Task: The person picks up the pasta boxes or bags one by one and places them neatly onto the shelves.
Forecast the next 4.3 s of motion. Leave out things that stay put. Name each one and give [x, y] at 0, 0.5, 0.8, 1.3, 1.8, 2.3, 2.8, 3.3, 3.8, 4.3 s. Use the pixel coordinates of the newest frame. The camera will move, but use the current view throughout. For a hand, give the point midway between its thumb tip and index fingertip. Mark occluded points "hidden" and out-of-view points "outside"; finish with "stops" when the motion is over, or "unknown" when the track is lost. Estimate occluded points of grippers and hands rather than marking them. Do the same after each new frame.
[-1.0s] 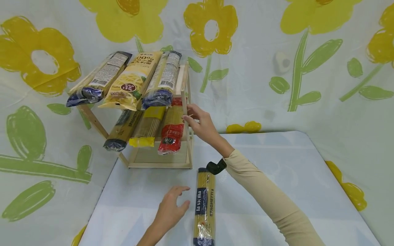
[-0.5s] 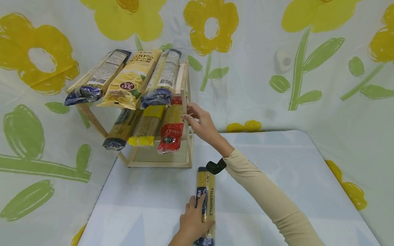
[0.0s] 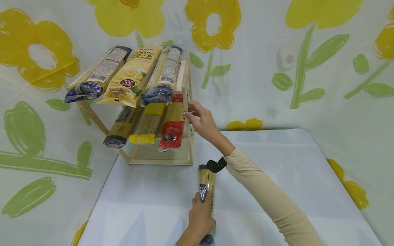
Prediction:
blue-ended clear bag of La Sicilia spaghetti: [207, 203] [202, 204] [193, 204] [179, 201] [165, 191] [160, 176] [156, 163] [156, 153] [157, 151] hidden
left hand: [212, 207] [203, 208] [193, 209] [178, 206] [163, 193] [157, 177] [154, 163] [154, 152] [155, 145] unknown

